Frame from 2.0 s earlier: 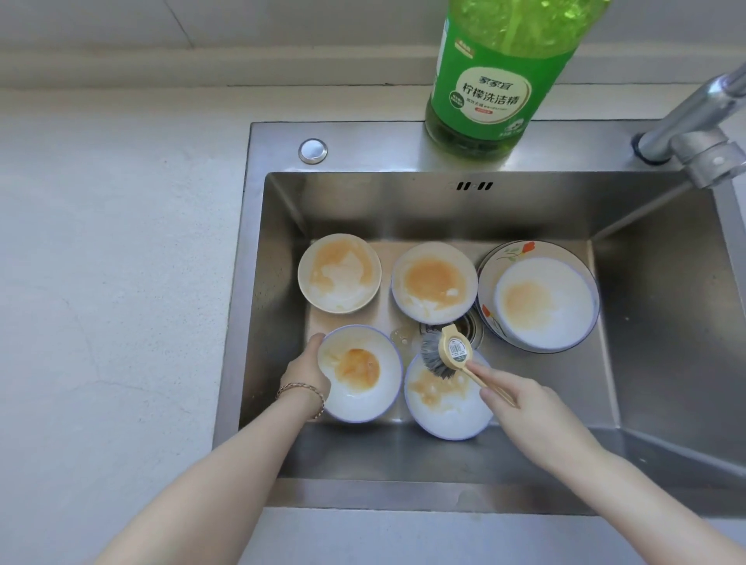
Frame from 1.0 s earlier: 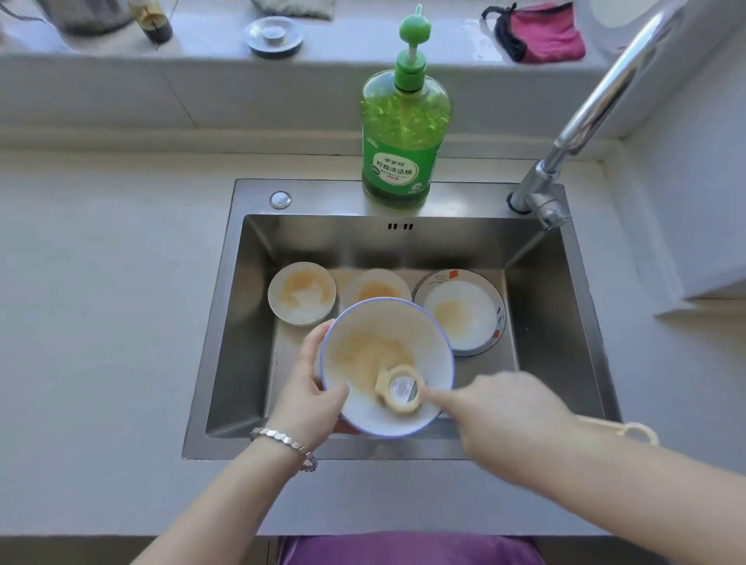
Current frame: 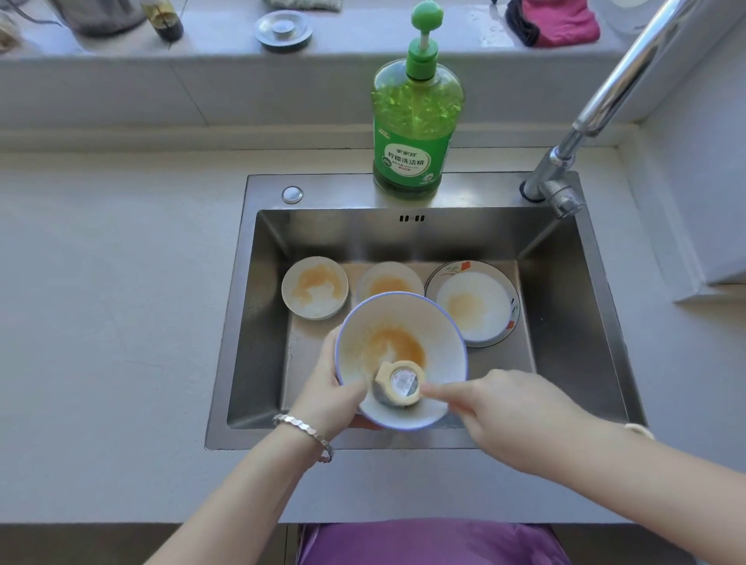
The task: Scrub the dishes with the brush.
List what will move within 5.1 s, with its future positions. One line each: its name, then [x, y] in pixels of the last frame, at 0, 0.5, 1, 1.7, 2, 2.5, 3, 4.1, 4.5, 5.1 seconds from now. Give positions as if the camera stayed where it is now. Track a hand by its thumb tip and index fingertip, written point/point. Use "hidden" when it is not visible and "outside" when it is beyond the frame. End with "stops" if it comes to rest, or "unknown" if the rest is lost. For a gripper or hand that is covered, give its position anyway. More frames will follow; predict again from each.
white bowl with blue rim and flowers: [400, 360] [393, 369] [394, 371] [401, 373] [395, 373] [374, 349] [395, 353] [385, 344] [415, 344] [409, 356]
long-handled dish brush: [495, 405] [491, 377] [480, 392] [478, 349] [504, 364] [505, 370] [475, 347] [496, 375] [492, 369] [514, 374]
left hand: [361, 385]/[371, 324] [353, 399]/[361, 319] [359, 397]/[364, 315] [357, 397]/[381, 330] [352, 396]/[374, 330] [338, 376]/[346, 300] [361, 390]/[368, 308] [343, 383]/[354, 317] [360, 352]/[365, 291] [419, 368]/[404, 376]
right hand: [447, 384]/[406, 364] [453, 367]/[408, 345] [433, 377]/[397, 363] [437, 346]/[378, 329] [461, 355]/[401, 329] [455, 362]/[408, 349] [420, 334]/[382, 315] [439, 343]/[436, 334] [460, 365]/[448, 341] [480, 331]/[462, 310]

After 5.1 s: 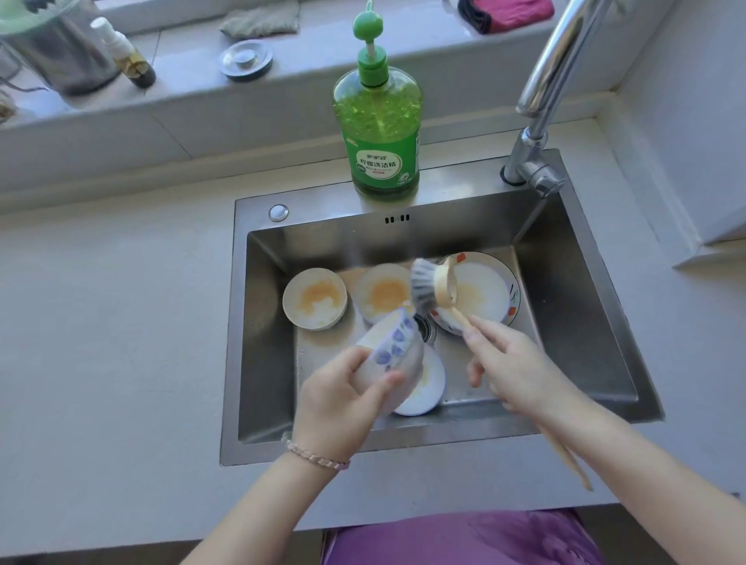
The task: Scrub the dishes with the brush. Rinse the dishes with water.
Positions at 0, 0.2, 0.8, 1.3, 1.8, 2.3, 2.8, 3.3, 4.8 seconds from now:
white bowl with blue rim and flowers: [390, 355] [367, 369] [350, 360] [334, 316] [322, 303] [327, 288] [350, 286] [356, 355] [403, 304]
long-handled dish brush: [495, 361] [483, 395] [465, 370] [419, 418] [438, 373] [434, 410] [477, 413] [475, 360] [592, 210]
left hand: [401, 367]/[387, 376] [377, 361]/[371, 341] [357, 363]/[353, 330] [321, 308]/[318, 302] [304, 292]/[294, 290] [315, 276]/[297, 274] [318, 274]/[315, 257] [358, 337]/[352, 312] [393, 276]/[390, 266]
right hand: [458, 323]/[439, 305] [439, 384]/[408, 359] [433, 360]/[401, 332] [389, 386]/[352, 349] [408, 345]/[391, 311] [407, 359]/[395, 330] [443, 361]/[423, 339] [442, 341]/[413, 314] [561, 205]/[551, 200]

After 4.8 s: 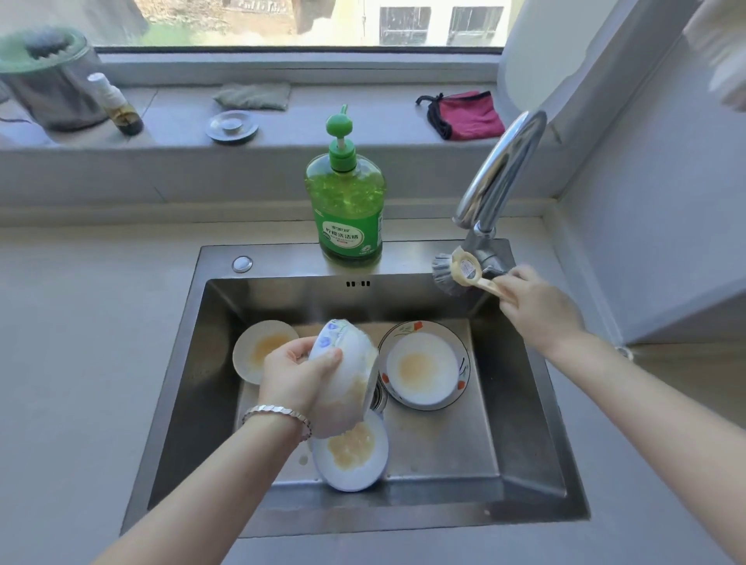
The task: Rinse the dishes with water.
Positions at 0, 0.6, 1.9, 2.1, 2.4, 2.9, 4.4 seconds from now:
white bowl with blue rim and flowers: [343, 376] [345, 357] [311, 397] [311, 398] [310, 408] [312, 399] [379, 381]
long-handled dish brush: [527, 303] [521, 291] [456, 361] [454, 371] [450, 380] [451, 373] [599, 378]
left hand: [337, 347]/[334, 337] [337, 330]/[334, 322] [305, 362]/[300, 356] [305, 364]/[299, 359] [304, 374]/[301, 369] [307, 365]/[301, 361] [378, 354]/[374, 346]
right hand: [500, 295]/[493, 289] [496, 282]/[488, 282] [420, 346]/[424, 325] [411, 339]/[419, 304] [418, 325]/[417, 321] [393, 308]/[409, 310] [546, 351]/[562, 333]

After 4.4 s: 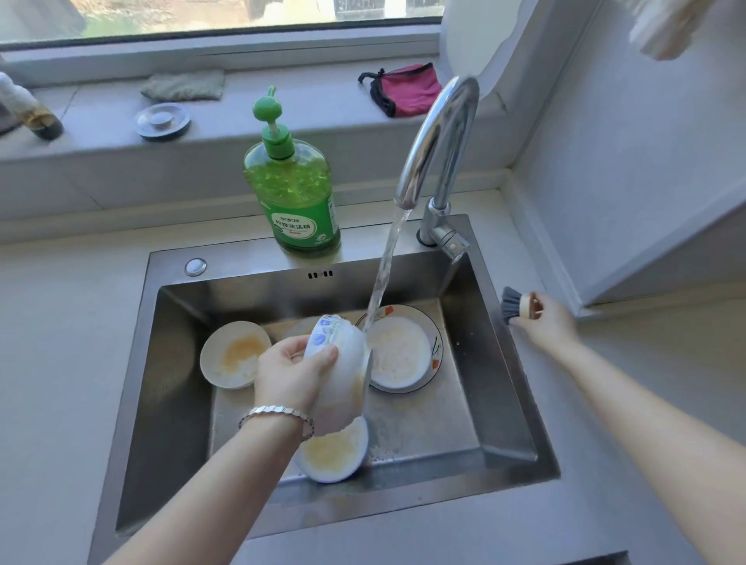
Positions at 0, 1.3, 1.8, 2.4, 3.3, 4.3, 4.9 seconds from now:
white bowl with blue rim and flowers: [336, 373] [356, 343] [371, 316] [372, 311] [360, 314] [356, 314] [347, 328]
left hand: [332, 345]/[328, 338] [349, 289]/[359, 283] [353, 275]/[355, 264] [337, 288]/[345, 296] [350, 269]/[357, 262] [332, 296]/[341, 279] [320, 356]/[312, 291]
right hand: [508, 322]/[523, 303] [368, 303]/[411, 330] [400, 274]/[403, 324] [419, 267]/[397, 294] [388, 284]/[402, 332] [355, 410]/[322, 360] [357, 405]/[327, 389]

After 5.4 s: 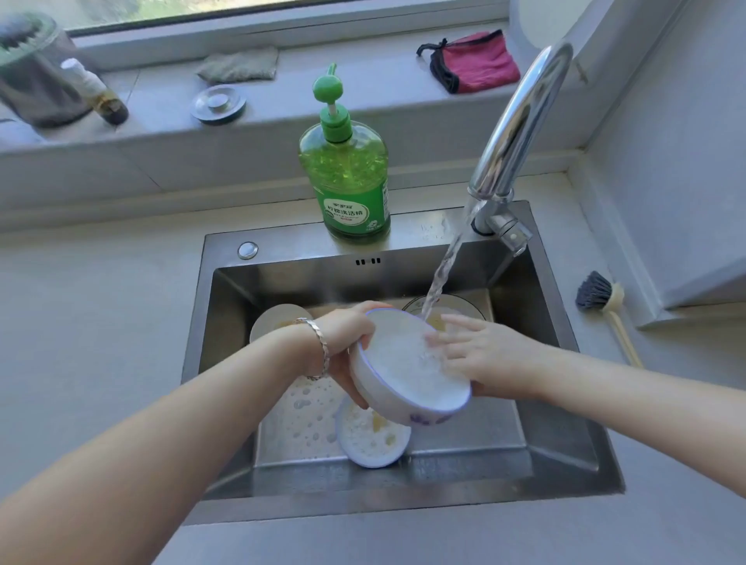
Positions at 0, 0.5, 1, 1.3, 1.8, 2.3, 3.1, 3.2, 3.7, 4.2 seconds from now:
white bowl with blue rim and flowers: [408, 366] [326, 395] [280, 397] [288, 409] stops
white bowl with blue rim and flowers: [373, 431] [373, 431] [373, 431] [377, 425] [378, 425] [422, 435] [409, 349] [410, 356] [416, 357] [415, 374]
left hand: [358, 348]/[398, 320] [311, 353]/[308, 381] [253, 422]/[256, 368] [257, 426]/[277, 380] [268, 417]/[272, 387] [384, 405]/[377, 421] [368, 379]/[377, 304] [366, 380]/[376, 308] [371, 391]/[389, 317] [387, 329]/[386, 313]
right hand: [454, 386]/[440, 373] [362, 439]/[356, 425] [400, 416]/[390, 405] [405, 425]/[417, 408] [405, 415]/[400, 403] [463, 426]/[458, 436] [426, 434]/[374, 382] [452, 405]/[408, 357] [410, 441]/[371, 380] [424, 407]/[447, 417]

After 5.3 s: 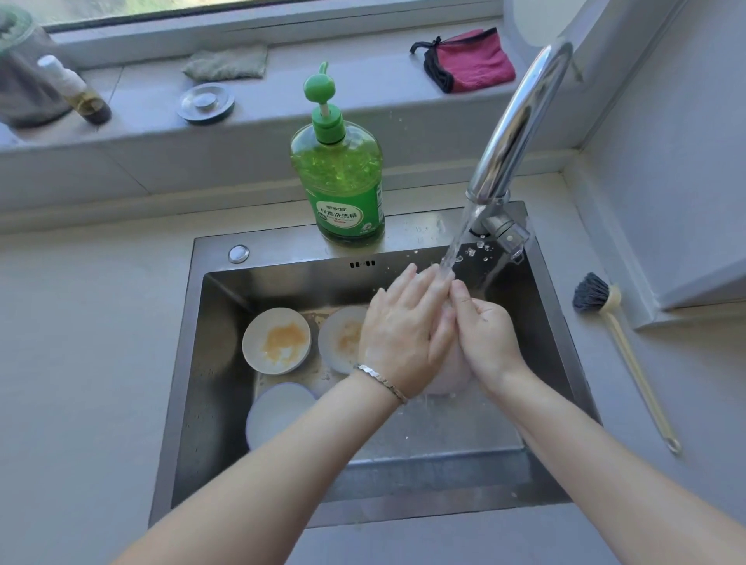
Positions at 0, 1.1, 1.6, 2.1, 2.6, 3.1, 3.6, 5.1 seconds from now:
white bowl with blue rim and flowers: [443, 350] [436, 326] [438, 330] [420, 293] [419, 340] [382, 385] [337, 420] [268, 423]
white bowl with pale blue rim: [346, 338] [346, 338] [346, 338] [346, 338] [346, 338] [346, 338] [346, 338] [328, 358]
left hand: [447, 300]/[447, 269] [449, 325]/[415, 274] [433, 262]/[442, 260] [396, 298]/[413, 314] [389, 348]/[387, 314] [319, 400]/[351, 337] [322, 389]/[333, 343] [267, 407]/[260, 385]
right hand: [454, 278]/[432, 318] [488, 295]/[461, 306] [463, 270]/[441, 312] [459, 258]/[447, 302] [459, 340]/[466, 319] [430, 394]/[409, 378] [411, 417]/[399, 413] [365, 377]/[366, 376]

